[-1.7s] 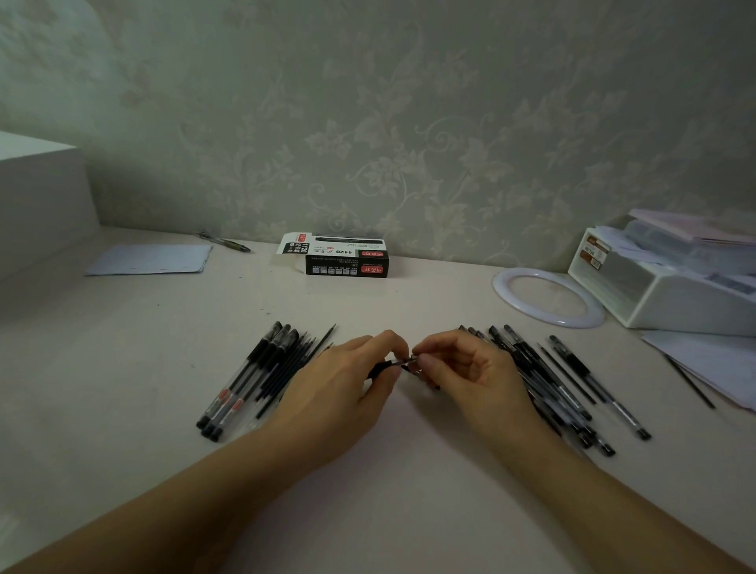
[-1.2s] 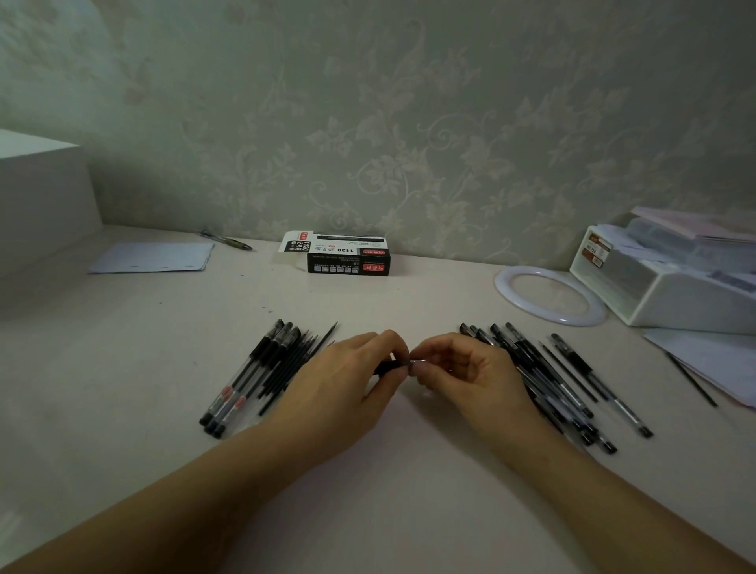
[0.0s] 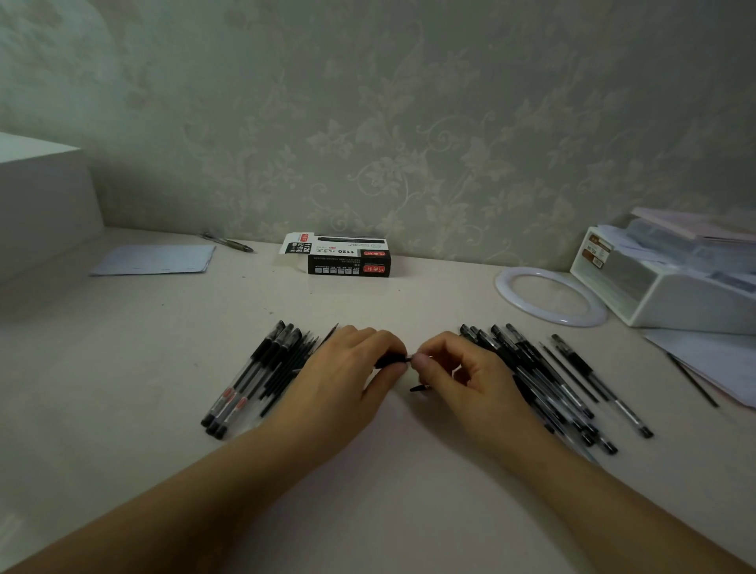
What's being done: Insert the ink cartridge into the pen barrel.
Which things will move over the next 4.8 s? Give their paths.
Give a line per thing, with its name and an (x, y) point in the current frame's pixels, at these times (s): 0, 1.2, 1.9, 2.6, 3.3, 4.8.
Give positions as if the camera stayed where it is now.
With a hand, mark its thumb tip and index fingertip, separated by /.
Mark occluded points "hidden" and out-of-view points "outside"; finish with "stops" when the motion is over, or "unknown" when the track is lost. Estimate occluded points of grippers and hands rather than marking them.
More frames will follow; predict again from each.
black gel pen with clear barrel: (390, 359) (368, 359) (371, 359) (380, 364) (257, 321) (232, 372)
clear pen cap with black clip: (419, 388) (421, 377) (428, 361) (416, 368) (269, 306) (269, 330)
silver cone pen tip: (415, 360) (398, 358) (402, 360) hidden hidden hidden
black gel pen with clear barrel: hidden hidden hidden hidden (484, 357) (389, 360)
clear pen cap with black clip: hidden hidden hidden hidden (469, 337) (414, 354)
left hand: (407, 361)/(407, 358) (385, 354)/(389, 354) (388, 356)/(392, 354) (396, 363)/(404, 360) (261, 306)/(254, 307) (404, 363)/(404, 361)
right hand: (414, 358)/(412, 367) (415, 377)/(420, 375) (421, 367)/(411, 354) (408, 371)/(405, 365) (465, 349)/(484, 355) (413, 353)/(409, 353)

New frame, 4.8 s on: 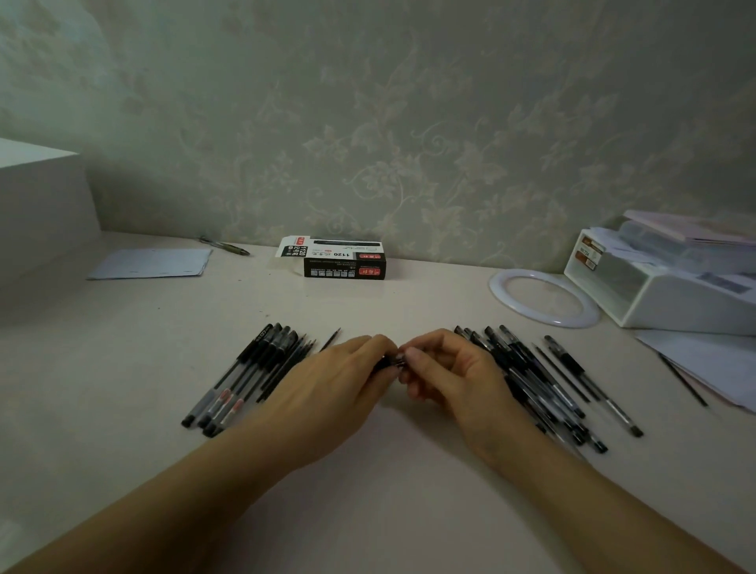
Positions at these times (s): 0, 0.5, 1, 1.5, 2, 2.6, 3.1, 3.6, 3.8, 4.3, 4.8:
black gel pen with clear barrel: (383, 362) (362, 340) (365, 360) (379, 372) (376, 372) (377, 367) (379, 361) (374, 349) stops
silver cone pen tip: hidden (379, 333) (388, 357) (400, 372) (403, 367) (411, 365) (416, 351) (421, 357) (417, 375) stops
thin black ink cartridge: hidden hidden hidden hidden hidden hidden (401, 356) (393, 343) (395, 347) (401, 340) (429, 330)
left hand: (397, 365)/(397, 362) (400, 350)/(362, 350) (378, 358)/(376, 356) (396, 373)/(389, 374) (394, 375)/(384, 371) (392, 369)/(393, 367) (391, 361)/(406, 349) (374, 348)/(398, 333) (375, 351)/(398, 335) (381, 346)/(405, 329) (389, 352)/(411, 317)
right hand: (406, 354)/(402, 355) (422, 347)/(423, 347) (417, 368)/(419, 368) (400, 370)/(400, 381) (401, 360)/(402, 354) (401, 370)/(400, 364) (412, 353)/(410, 350) (424, 366)/(417, 360) (424, 376)/(411, 376) (411, 349)/(407, 349) (448, 318)/(434, 322)

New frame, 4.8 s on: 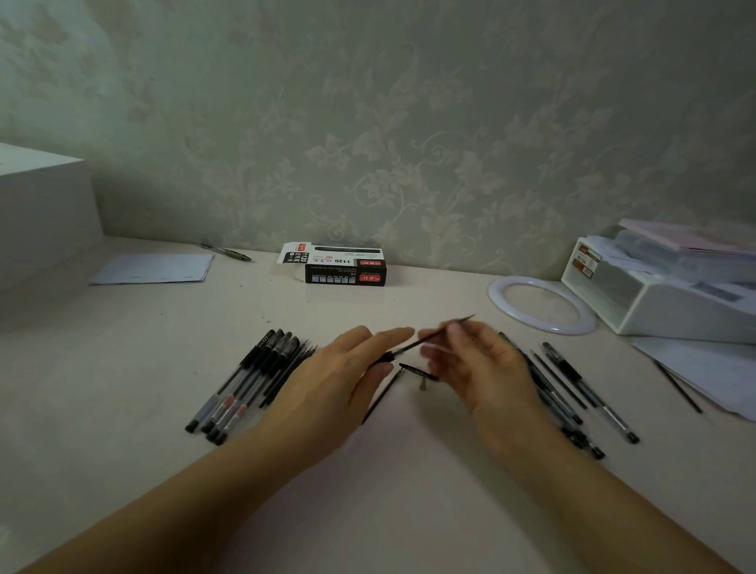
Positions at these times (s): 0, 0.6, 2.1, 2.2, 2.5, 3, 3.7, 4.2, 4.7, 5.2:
black gel pen with clear barrel: (380, 359) (361, 375) (369, 361) (371, 364) (375, 369) (367, 358) (367, 371) (373, 370) (377, 374) (382, 377)
silver cone pen tip: (423, 385) (423, 385) (423, 385) (423, 385) (423, 385) (423, 385) (416, 363) (408, 366) (401, 372) (403, 377)
thin black ink cartridge: (380, 398) (388, 385) (445, 345) (441, 347) (431, 350) (394, 347) (386, 367) (394, 369) hidden hidden
left hand: (391, 358)/(412, 324) (397, 394)/(377, 377) (390, 357)/(388, 364) (394, 361)/(393, 366) (398, 364)/(396, 371) (390, 352)/(398, 341) (374, 378)/(385, 359) (390, 369)/(395, 364) (392, 373)/(394, 378) (395, 377)/(404, 371)
right hand: (449, 325)/(435, 329) (530, 351)/(519, 358) (459, 330)/(442, 341) (457, 331)/(441, 342) (441, 334)/(426, 346) (403, 386)/(424, 376) (415, 367)/(418, 364) (408, 368)/(407, 358) (401, 381)/(400, 367) (402, 362)/(401, 382)

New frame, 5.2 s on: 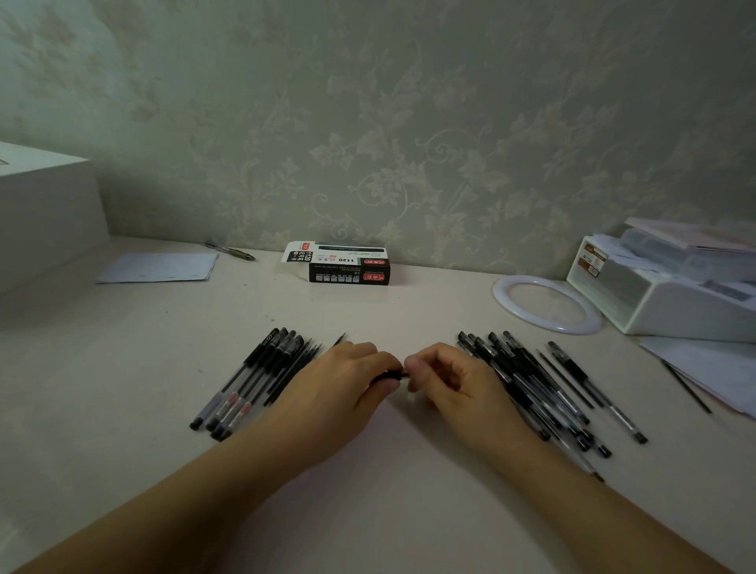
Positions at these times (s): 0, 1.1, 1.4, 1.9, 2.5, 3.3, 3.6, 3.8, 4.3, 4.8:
black gel pen with clear barrel: (386, 375) (384, 374) (387, 375) (369, 360) (382, 386) (376, 369) (378, 363) (388, 371) (392, 369) (396, 367)
clear pen cap with black clip: hidden hidden hidden (429, 379) (435, 367) (425, 365) (416, 362) (413, 371) (416, 368) (418, 367)
silver cone pen tip: (408, 375) (408, 374) (404, 368) (398, 357) (412, 387) (400, 368) (399, 363) hidden hidden hidden
thin black ink cartridge: hidden (379, 454) (392, 460) (412, 479) (388, 447) (364, 434) stops
left hand: (399, 375)/(408, 369) (403, 377)/(406, 373) (402, 378)/(407, 377) (392, 362)/(388, 362) (403, 421)/(399, 403) (391, 369)/(391, 371) (379, 354)/(383, 363) (395, 363)/(403, 368) (398, 359)/(405, 357) (398, 358)/(401, 360)
right hand: (406, 361)/(406, 381) (407, 362)/(414, 394) (407, 366)/(413, 392) (410, 383)/(417, 369) (425, 365)/(426, 362) (410, 370)/(411, 357) (413, 368)/(414, 354) (404, 376)/(402, 362) stops

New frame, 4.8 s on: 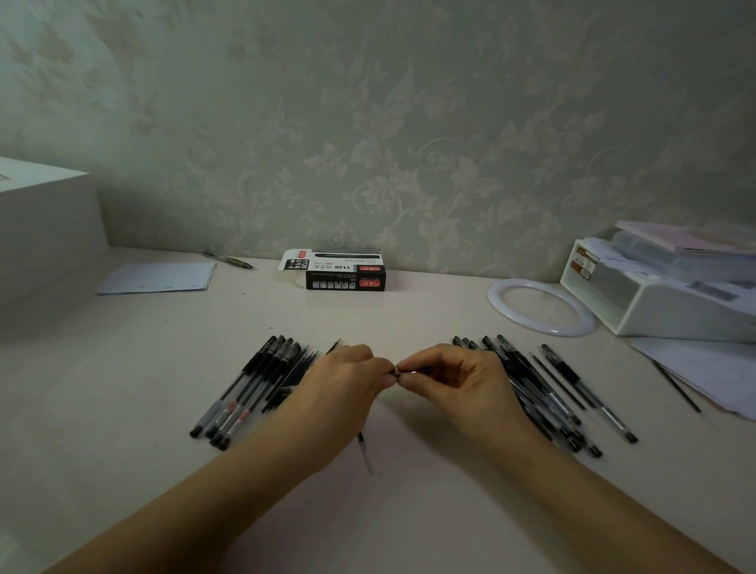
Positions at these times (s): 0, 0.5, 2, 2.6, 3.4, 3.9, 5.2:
black gel pen with clear barrel: (390, 373) (258, 336) (227, 384) stops
clear pen cap with black clip: (411, 372) (270, 322) (260, 341) stops
black gel pen with clear barrel: hidden (477, 369) (384, 361) (378, 372) (366, 370) (384, 370) (383, 363)
clear pen cap with black clip: hidden (460, 346) (417, 344) (406, 365) (397, 382) hidden (403, 375)
silver cone pen tip: hidden hidden hidden hidden (392, 363) (399, 373) (423, 351)
left hand: (392, 363)/(396, 365) (254, 322)/(251, 326) (377, 361)/(376, 365) (400, 372)/(383, 380) (378, 368)/(368, 367) (387, 368)/(389, 374) (383, 363)/(401, 350)
right hand: (399, 379)/(397, 365) (452, 363)/(464, 361) (419, 352)/(414, 351) (401, 365)/(393, 375) (410, 372)/(405, 371) (401, 370)/(395, 377) (423, 355)/(421, 351)

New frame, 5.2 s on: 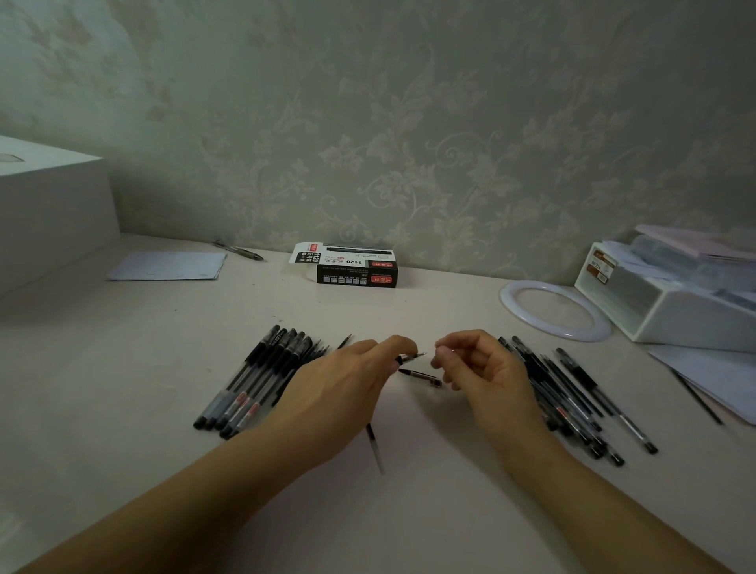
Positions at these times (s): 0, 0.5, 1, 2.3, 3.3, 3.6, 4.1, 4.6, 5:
thin black ink cartridge: (370, 432) (370, 432) (370, 432) (373, 385) (464, 348) (461, 348) (416, 352) (411, 368) hidden
black gel pen with clear barrel: (397, 361) (392, 358) (407, 356) (361, 380) (387, 364) (389, 365) (384, 362) (392, 369) (387, 375)
silver cone pen tip: (438, 350) (416, 384) (422, 387) (422, 387) (422, 387) (422, 387) (422, 376) (422, 367) (413, 374)
left hand: (397, 361)/(416, 348) (387, 355)/(407, 343) (404, 360)/(433, 339) (359, 372)/(350, 379) (403, 357)/(412, 356) (407, 359)/(415, 359) (404, 358)/(407, 344) (406, 367)/(419, 362) (408, 378)/(404, 375)
right hand: (437, 354)/(436, 350) (422, 389)/(407, 381) (426, 353)/(412, 352) (496, 339)/(492, 337) (490, 332)/(468, 345) (488, 332)/(467, 345) (406, 383)/(416, 369) (423, 366)/(422, 363) (414, 379)/(414, 369)

